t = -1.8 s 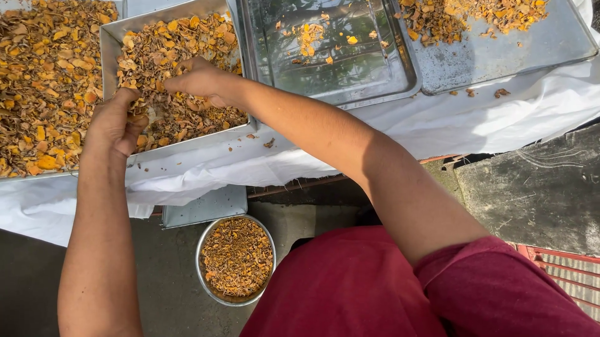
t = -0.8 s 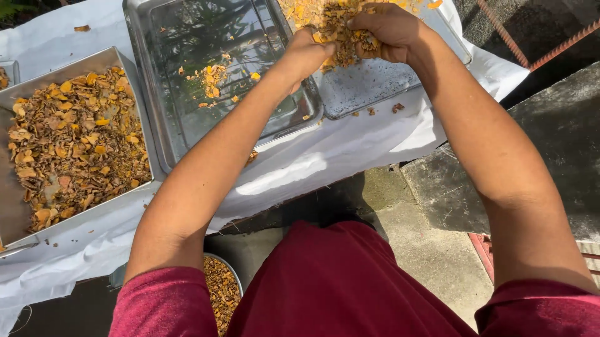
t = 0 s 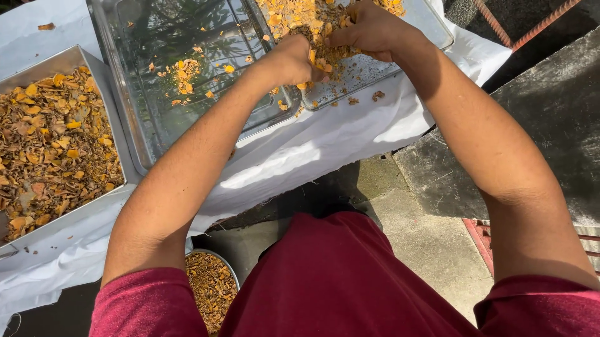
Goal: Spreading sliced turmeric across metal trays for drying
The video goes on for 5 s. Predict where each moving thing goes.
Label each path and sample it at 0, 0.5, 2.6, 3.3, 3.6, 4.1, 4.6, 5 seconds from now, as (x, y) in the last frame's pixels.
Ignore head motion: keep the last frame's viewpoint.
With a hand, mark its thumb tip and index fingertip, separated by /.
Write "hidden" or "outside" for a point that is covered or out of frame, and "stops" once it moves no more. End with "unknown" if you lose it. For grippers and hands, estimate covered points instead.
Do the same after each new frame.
left hand: (332, 81)/(306, 73) (333, 84)/(310, 72) (76, 97)/(79, 95) (83, 135)/(47, 137) (40, 136)/(0, 137) (45, 189)/(4, 179) (61, 176)/(8, 160) (54, 180)/outside
right hand: (326, 42)/(329, 38) (335, 49)/(370, 28) unknown

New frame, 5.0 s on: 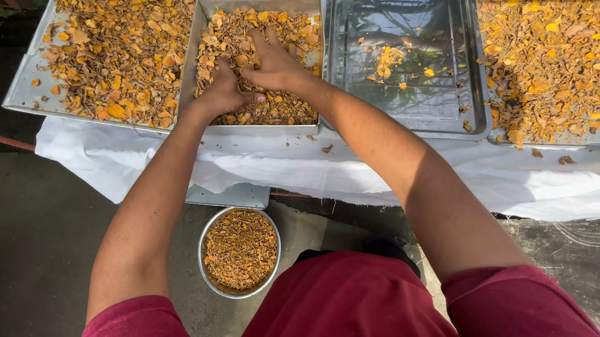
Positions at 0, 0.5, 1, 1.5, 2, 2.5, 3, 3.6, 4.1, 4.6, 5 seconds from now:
handful of turmeric slices: hidden (249, 73) (240, 54) (288, 18) (549, 23) outside outside outside outside stops
left hand: (265, 98)/(227, 58) (254, 91)/(244, 63) (243, 72)/(229, 50) (305, 30)/(300, 17) (537, 33)/(528, 19) outside outside outside outside outside outside
right hand: (244, 71)/(247, 35) (257, 91)/(247, 65) (243, 76)/(240, 43) (284, 32)/(283, 5) (547, 36)/(548, 38) outside outside outside outside outside outside

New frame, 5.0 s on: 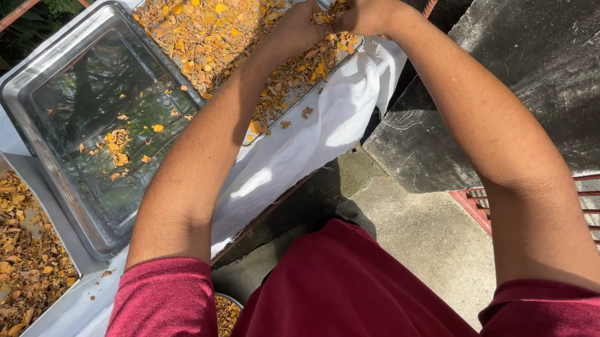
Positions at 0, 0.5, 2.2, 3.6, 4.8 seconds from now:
handful of turmeric slices: (329, 13) outside hidden hidden hidden
left hand: (330, 27)/(328, 18) (314, 11)/(315, 1) outside outside (19, 314)/outside
right hand: (327, 28)/(337, 10) (318, 9)/(330, 10) (105, 108)/(89, 76) (10, 285)/outside unknown

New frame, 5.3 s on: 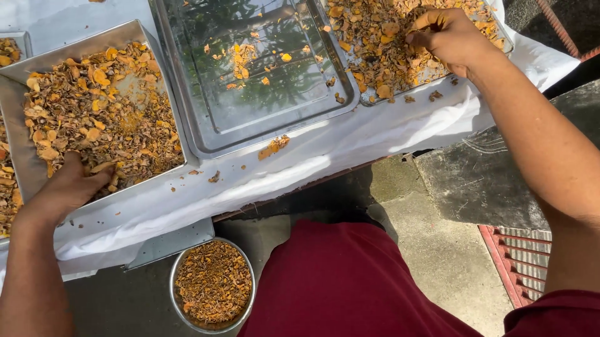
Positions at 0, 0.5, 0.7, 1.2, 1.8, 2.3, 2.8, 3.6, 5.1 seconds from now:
handful of turmeric slices: (418, 30) (397, 40) (373, 39) hidden hidden hidden hidden hidden hidden
left hand: (113, 165)/(80, 160) (113, 165)/(86, 172) (112, 165)/(87, 168) (101, 162)/(83, 171) (101, 163)/(40, 156) (86, 136)/(24, 133) (91, 151)/(29, 146) (78, 168)/(43, 142) (85, 155)/(68, 153)
right hand: (407, 35)/(411, 37) (384, 44)/(385, 37) (358, 42)/(360, 35) (357, 27)/(351, 23) (146, 148)/(120, 132) (118, 144)/(89, 127) (32, 127)/(18, 91) (84, 147)/(20, 116) (80, 133)/(82, 123)

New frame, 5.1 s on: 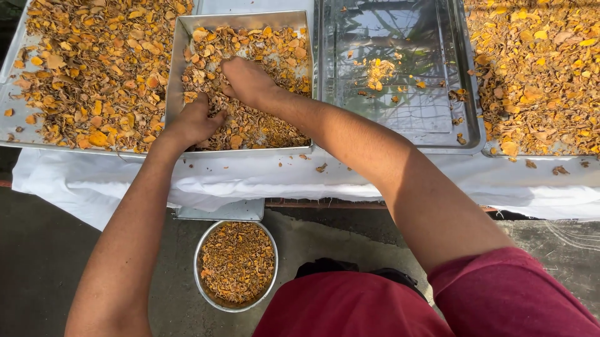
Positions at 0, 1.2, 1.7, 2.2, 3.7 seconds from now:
handful of turmeric slices: (228, 75) outside outside outside (352, 6)
right hand: (224, 91)/(229, 84) outside outside outside outside

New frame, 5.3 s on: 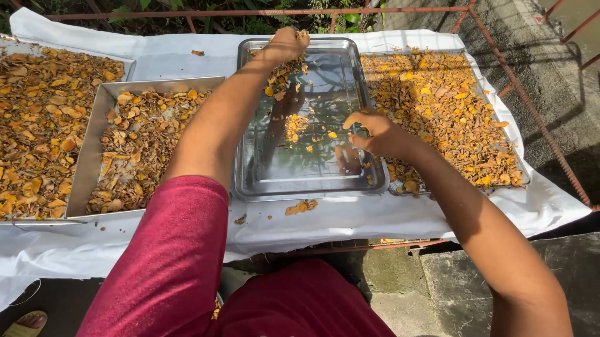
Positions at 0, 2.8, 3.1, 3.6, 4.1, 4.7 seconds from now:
handful of turmeric slices: (301, 38) (292, 57) stops
left hand: (310, 42)/(300, 49) outside (48, 178)/(27, 157) (173, 196)/(146, 154) (142, 189)/(129, 162) (166, 185)/(140, 141)
right hand: (351, 140)/(346, 133) (184, 153)/(171, 141) (167, 173)/(160, 130) (184, 202)/(184, 151) (190, 159)/(171, 136) (173, 197)/(164, 137)

